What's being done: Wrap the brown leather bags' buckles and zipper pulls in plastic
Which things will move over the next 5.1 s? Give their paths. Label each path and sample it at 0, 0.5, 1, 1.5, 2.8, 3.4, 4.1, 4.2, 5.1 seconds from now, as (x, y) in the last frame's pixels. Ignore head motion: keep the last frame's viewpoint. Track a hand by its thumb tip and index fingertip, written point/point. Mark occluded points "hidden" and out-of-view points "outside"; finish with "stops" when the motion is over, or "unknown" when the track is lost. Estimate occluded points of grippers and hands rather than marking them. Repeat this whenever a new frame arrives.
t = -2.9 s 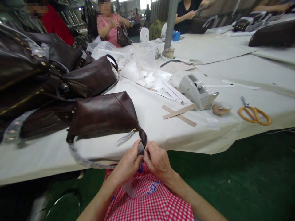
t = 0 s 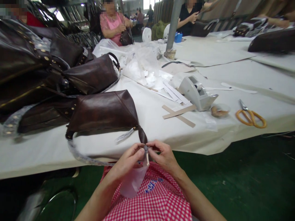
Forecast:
short clear plastic sleeve: (136, 174) (137, 180) (137, 179) (139, 178) (140, 173) (142, 174) (139, 167) (141, 166) (132, 164)
left hand: (146, 151)/(148, 149) (140, 155)/(139, 153) (139, 153)/(139, 155) (139, 154)/(142, 155) (140, 152)/(142, 153) (140, 149)/(142, 154) (138, 141)/(140, 145) (139, 138)/(141, 143) (132, 136)/(134, 140)
right hand: (149, 150)/(146, 148) (148, 151)/(145, 152) (148, 155)/(144, 155) (149, 152)/(146, 154) (149, 149)/(147, 151) (149, 149)/(147, 152) (148, 141)/(145, 142) (148, 139)/(145, 140) (142, 139)/(139, 141)

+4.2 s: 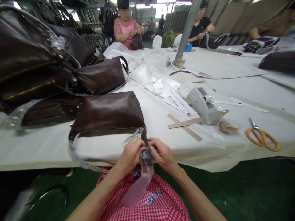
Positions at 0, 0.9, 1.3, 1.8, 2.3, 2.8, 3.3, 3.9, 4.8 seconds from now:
brown leather bag with studded strap: (109, 112) (107, 114) (102, 116) (102, 116) (100, 118) (101, 119) (101, 119) (97, 121) (95, 123)
short clear plastic sleeve: (143, 177) (133, 174) (134, 175) (132, 173) (132, 162) (133, 153) (135, 161) (135, 160) (131, 164)
left hand: (143, 146)/(144, 152) (136, 143)/(138, 147) (133, 146)/(135, 151) (135, 142)/(135, 147) (132, 138)/(134, 142) (132, 149)/(129, 151) (138, 168)/(138, 167) (134, 169)/(144, 165) (138, 169)/(141, 168)
right hand: (152, 148)/(149, 149) (145, 147)/(143, 149) (144, 148)/(141, 150) (144, 144)/(141, 146) (141, 140)/(138, 142) (140, 137)/(138, 139) (138, 136)/(137, 137) (137, 132)/(137, 134) (145, 153)/(141, 151)

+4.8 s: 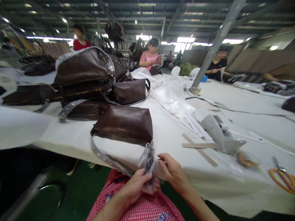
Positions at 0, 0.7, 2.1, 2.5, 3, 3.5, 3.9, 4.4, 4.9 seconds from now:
brown leather bag with studded strap: (124, 124) (125, 122) hidden hidden (128, 119) (128, 125) (129, 125) (132, 125) (131, 128)
orange-handled scissors: (283, 176) hidden hidden (276, 167) (227, 164) (160, 160) (143, 155) (141, 151) (143, 151)
short clear plastic sleeve: (149, 166) (163, 156) (163, 129) stops
left hand: (155, 173)/(156, 175) (172, 172)/(170, 178) unknown
right hand: (162, 161)/(157, 158) (159, 136)/(153, 126) (262, 154)/(260, 152) (266, 163)/(270, 162) unknown

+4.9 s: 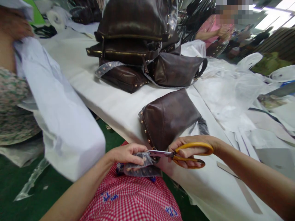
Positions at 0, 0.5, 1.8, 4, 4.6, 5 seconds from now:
brown leather bag with studded strap: (169, 117) (170, 118) (169, 119) (175, 120) (176, 114) (174, 115)
orange-handled scissors: (182, 155) (179, 160) (178, 167) hidden hidden hidden
left hand: (145, 165)/(148, 161) (143, 165)/(146, 161) (142, 168)/(145, 162) (158, 160)/(151, 170) (150, 152)/(147, 156) (145, 156)/(142, 153)
right hand: (181, 156)/(179, 165) (175, 177)/(167, 166) (169, 171)/(166, 172) (224, 212)/(208, 201) (159, 144)/(155, 145) (143, 136)/(142, 137)

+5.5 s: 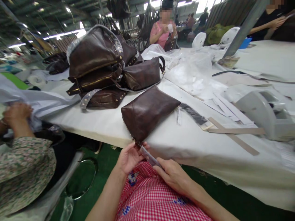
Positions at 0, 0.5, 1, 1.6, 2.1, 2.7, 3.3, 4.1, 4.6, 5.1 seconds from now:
brown leather bag with studded strap: (148, 112) (149, 112) (149, 111) (149, 111) (149, 107) (147, 107) (145, 102) (145, 102) (143, 101) (149, 102)
left hand: (139, 143)/(142, 143) (145, 136)/(148, 140) (148, 137)/(149, 142) (148, 145)/(151, 146) (143, 139)/(146, 141) (142, 148)/(143, 148) (115, 126)/(119, 126) unknown
right hand: (155, 167)/(158, 172) (158, 166)/(161, 171) (149, 150)/(149, 155) (149, 161)/(151, 157) (169, 176)/(171, 180) (151, 161)/(153, 167) (242, 207)/(226, 196) (266, 205)/(257, 204) (275, 212)/(258, 206) (210, 184)/(211, 185)

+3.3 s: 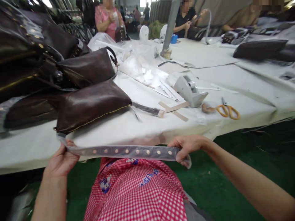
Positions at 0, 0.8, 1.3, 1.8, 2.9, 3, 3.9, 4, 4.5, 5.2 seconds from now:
brown leather bag with studded strap: (91, 105) (93, 104) (92, 104) (88, 105) hidden hidden (81, 106) (80, 108) (82, 104) (77, 106)
right hand: (179, 165)/(173, 161) (190, 155)/(189, 156) (195, 156)/(190, 156) (157, 162)/(157, 163) unknown

